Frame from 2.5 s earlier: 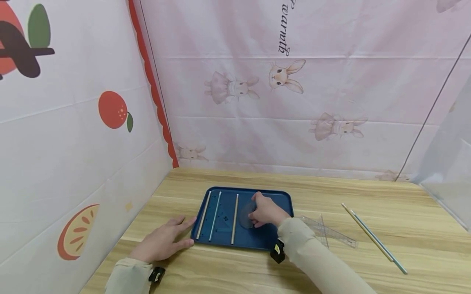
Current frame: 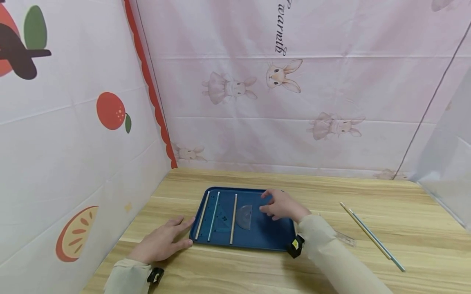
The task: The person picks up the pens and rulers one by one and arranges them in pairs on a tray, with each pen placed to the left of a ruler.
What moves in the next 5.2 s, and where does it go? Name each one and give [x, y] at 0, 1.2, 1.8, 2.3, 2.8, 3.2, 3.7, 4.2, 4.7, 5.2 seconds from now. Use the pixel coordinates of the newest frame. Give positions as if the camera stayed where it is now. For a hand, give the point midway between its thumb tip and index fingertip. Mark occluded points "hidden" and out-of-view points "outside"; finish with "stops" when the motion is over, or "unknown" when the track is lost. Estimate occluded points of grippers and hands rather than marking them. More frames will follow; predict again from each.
right hand: [257, 203] [280, 207] [292, 206] [316, 201] [336, 203] [345, 206] [349, 215] [351, 218] [348, 218] [346, 217]

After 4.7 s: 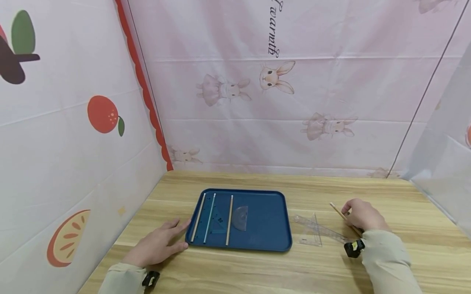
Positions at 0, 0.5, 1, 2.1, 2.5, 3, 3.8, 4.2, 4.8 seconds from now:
yellow pencil: [352, 226] [351, 226] [349, 222] [340, 215] [334, 213] [321, 213] [298, 208] [287, 208] [272, 210]
right hand: [342, 217] [340, 216] [336, 210] [331, 200] [325, 197] [313, 196] [290, 191] [278, 192] [264, 194]

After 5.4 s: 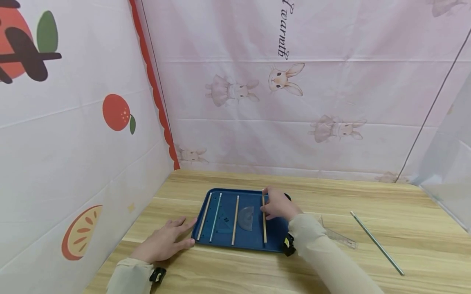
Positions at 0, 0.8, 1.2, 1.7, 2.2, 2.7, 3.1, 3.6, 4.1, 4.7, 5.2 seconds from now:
yellow pencil: [264, 216] [256, 221] stops
right hand: [258, 201] [250, 206] [249, 210] [248, 209] [248, 207] [248, 205] [251, 204] [261, 203] [274, 203] [291, 202] [307, 205]

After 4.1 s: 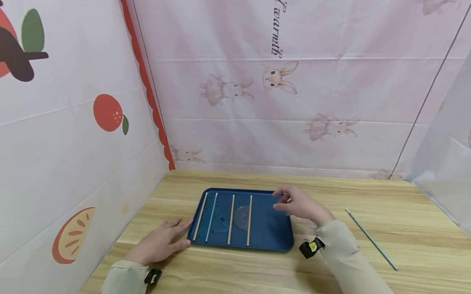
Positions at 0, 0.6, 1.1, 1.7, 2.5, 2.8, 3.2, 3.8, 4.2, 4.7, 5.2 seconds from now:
clear straight ruler: [322, 231] [322, 231] [322, 231] [322, 231] [321, 223] [323, 223] [322, 223] [323, 221] [323, 220] [319, 211] [310, 203]
right hand: [269, 202] [286, 201] [302, 204] [314, 212] [314, 222] [316, 223] [317, 223] [316, 222] [314, 217] [312, 203] [304, 196]

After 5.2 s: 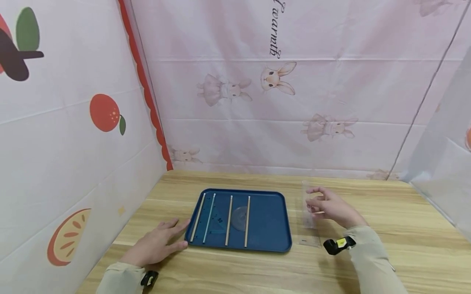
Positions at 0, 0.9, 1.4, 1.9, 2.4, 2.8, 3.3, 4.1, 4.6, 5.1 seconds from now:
clear straight ruler: [308, 206] [289, 207] [282, 209] [274, 214] [266, 217] [261, 219] [257, 219] [253, 219] stops
right hand: [302, 197] [288, 195] [282, 198] [273, 201] [263, 205] [257, 207] [255, 208] [250, 208] stops

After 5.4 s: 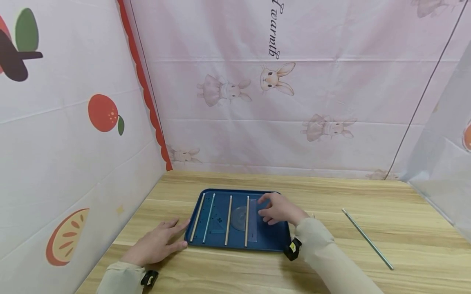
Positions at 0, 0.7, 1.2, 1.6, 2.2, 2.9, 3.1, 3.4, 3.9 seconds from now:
right hand: [255, 208] [275, 200] [292, 196] [301, 199] [318, 203] [342, 212] [347, 218] [351, 224] [351, 226]

